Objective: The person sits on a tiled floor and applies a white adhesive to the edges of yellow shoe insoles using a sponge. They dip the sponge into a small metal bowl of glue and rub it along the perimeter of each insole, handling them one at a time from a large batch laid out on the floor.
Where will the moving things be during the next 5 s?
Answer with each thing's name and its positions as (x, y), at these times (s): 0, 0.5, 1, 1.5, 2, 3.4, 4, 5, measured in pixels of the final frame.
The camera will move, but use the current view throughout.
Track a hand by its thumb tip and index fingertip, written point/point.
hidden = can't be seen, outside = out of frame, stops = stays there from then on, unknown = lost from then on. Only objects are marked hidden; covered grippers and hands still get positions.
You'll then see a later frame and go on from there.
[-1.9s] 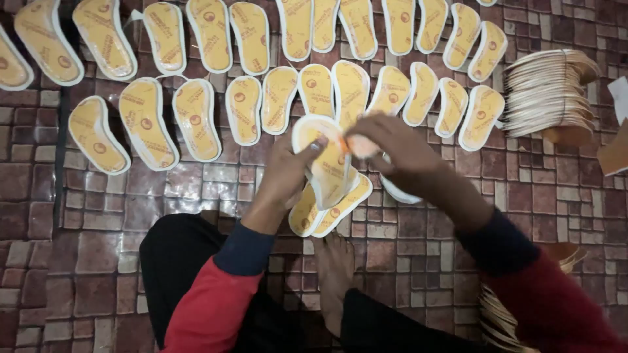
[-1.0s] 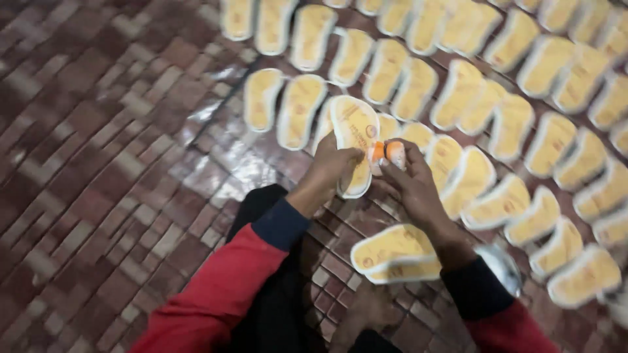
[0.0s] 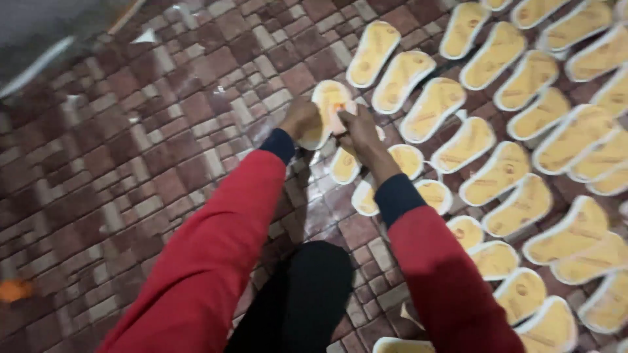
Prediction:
orange and white glue sponge: (342, 115) (371, 124) (514, 272) outside outside outside outside outside
yellow insole with white edge: (326, 113) (320, 117) (332, 156) stops
yellow insole with white edge: (402, 346) (402, 346) (402, 346) outside outside outside outside outside
left hand: (317, 116)/(318, 110) (353, 105)/(347, 99) (462, 293)/(459, 285) outside/(430, 345) outside outside outside outside
right hand: (338, 110)/(344, 107) (366, 116)/(376, 111) (513, 275)/(535, 256) outside outside outside outside outside

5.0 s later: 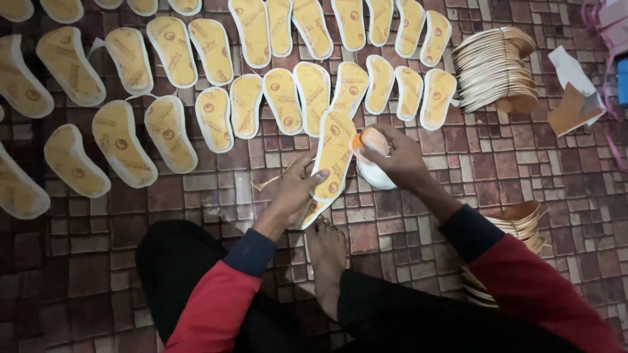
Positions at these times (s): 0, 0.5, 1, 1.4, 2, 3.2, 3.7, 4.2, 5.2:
orange and white glue sponge: (370, 142) (365, 166) (358, 187) (372, 164) (387, 126) (431, 132) (431, 136) (424, 180) (432, 154)
yellow insole with white edge: (334, 154) (332, 151) (331, 151) (339, 144) (359, 177) (395, 177) (396, 177) (378, 157) (391, 147)
left hand: (327, 173)/(320, 147) (325, 170)/(318, 143) (328, 171)/(318, 141) (335, 168)/(320, 133) (354, 156)/(348, 139) (405, 155)/(401, 145) (405, 155)/(401, 141) (372, 133)/(361, 125) (403, 163)/(401, 152)
right hand: (363, 147)/(369, 126) (357, 174)/(352, 157) (348, 201)/(344, 177) (364, 174)/(367, 149) (376, 135)/(383, 111) (420, 142)/(424, 121) (424, 144)/(427, 123) (418, 192)/(424, 171) (427, 164)/(432, 144)

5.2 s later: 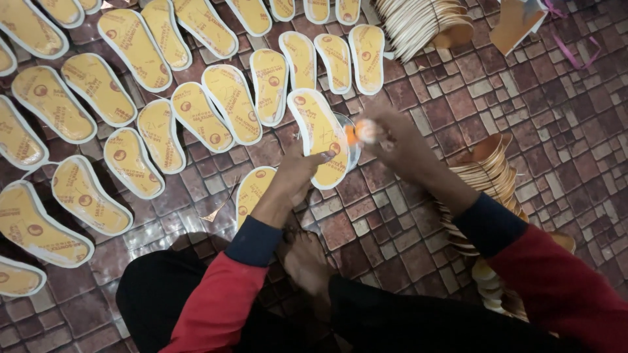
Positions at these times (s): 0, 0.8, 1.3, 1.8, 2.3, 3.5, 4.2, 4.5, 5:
orange and white glue sponge: (362, 132) (358, 171) (355, 176) (376, 133) (343, 138) (366, 146) (369, 163) (366, 139) (369, 123)
yellow insole with white edge: (320, 137) (314, 132) (315, 135) (331, 152) (346, 176) (341, 168) (328, 154) (332, 158) (335, 143)
left hand: (337, 151)/(334, 138) (331, 145)/(324, 133) (335, 150)/(322, 135) (327, 141)/(313, 130) (343, 156)/(335, 138) (326, 153)/(323, 136) (323, 137)/(316, 124) (324, 135)/(318, 128) (336, 145)/(334, 137)
right hand: (360, 145)/(359, 122) (351, 183)/(349, 161) (346, 185)/(349, 164) (371, 142)/(379, 118) (350, 145)/(332, 130) (376, 153)/(361, 143) (372, 182)/(366, 152) (368, 144)/(361, 126) (367, 127)/(368, 115)

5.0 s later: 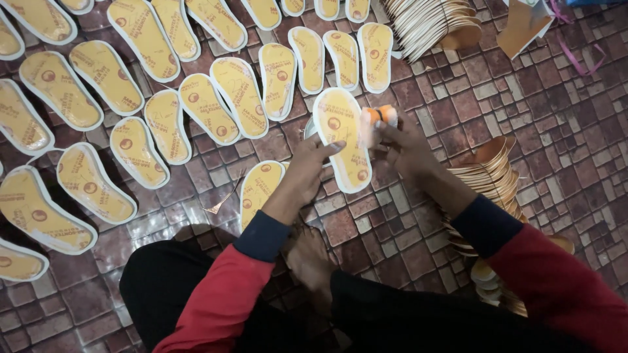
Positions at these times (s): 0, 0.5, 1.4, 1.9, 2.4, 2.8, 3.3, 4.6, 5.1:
orange and white glue sponge: (378, 121) (376, 119) (368, 112) (360, 136) (363, 142) (374, 117) (347, 94) (356, 89) (330, 85)
yellow insole with white edge: (342, 139) (338, 136) (329, 134) (317, 128) (307, 124) (306, 115) (315, 151) (295, 134) (252, 101)
left hand: (344, 141)/(341, 133) (340, 142)/(337, 128) (331, 134)/(329, 124) (319, 123)/(318, 113) (321, 138)/(294, 112) (306, 121)/(278, 94) (321, 130)/(309, 109) (291, 116)/(280, 103) (285, 130)/(266, 105)
right hand: (376, 124)/(377, 112) (377, 122)/(376, 110) (358, 124)/(361, 100) (359, 152)/(350, 128) (359, 157)/(357, 131) (365, 127)/(371, 99) (340, 110)/(338, 82) (358, 101)/(360, 70) (330, 84)/(327, 75)

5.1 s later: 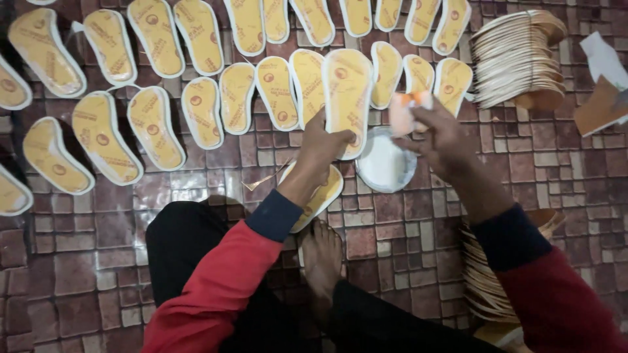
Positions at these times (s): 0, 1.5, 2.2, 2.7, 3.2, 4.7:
orange and white glue sponge: (410, 109) outside outside (185, 63) (353, 97) (345, 112)
yellow insole with white edge: (347, 102) outside outside outside hidden hidden
yellow insole with white edge: (306, 193) (306, 193) (306, 193) (306, 193) (311, 183) (312, 126)
left hand: (356, 137)/(342, 108) outside outside (211, 120)/(213, 126) (319, 207)/(290, 173) (305, 150)/(303, 121)
right hand: (412, 108)/(410, 98) outside outside (180, 70)/(186, 50) (349, 102)/(349, 81) (334, 127)/(339, 98)

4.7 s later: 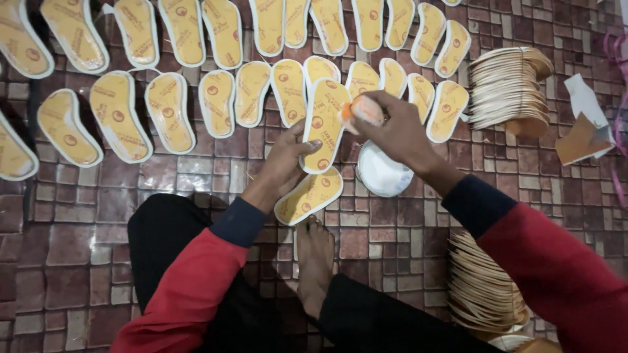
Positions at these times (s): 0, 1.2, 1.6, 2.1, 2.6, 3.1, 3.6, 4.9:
orange and white glue sponge: (361, 112) (336, 169) (348, 112) (332, 93) (323, 96) (337, 119) (320, 104) (298, 96)
yellow insole with white edge: (325, 126) (316, 113) (297, 132) (310, 143) (309, 141) (288, 126) (290, 111) (303, 135)
left hand: (320, 144)/(319, 118) (313, 135)/(308, 107) (296, 117)/(284, 102) (314, 130)/(310, 112) (311, 127)/(307, 110) (283, 108)/(280, 100) (308, 120)/(302, 109) (307, 125)/(301, 106)
right hand: (350, 124)/(357, 100) (329, 180)/(322, 157) (340, 119)/(345, 96) (336, 110)/(323, 81) (324, 111)/(312, 83) (331, 127)/(334, 107) (326, 115)/(307, 91) (300, 111)/(281, 79)

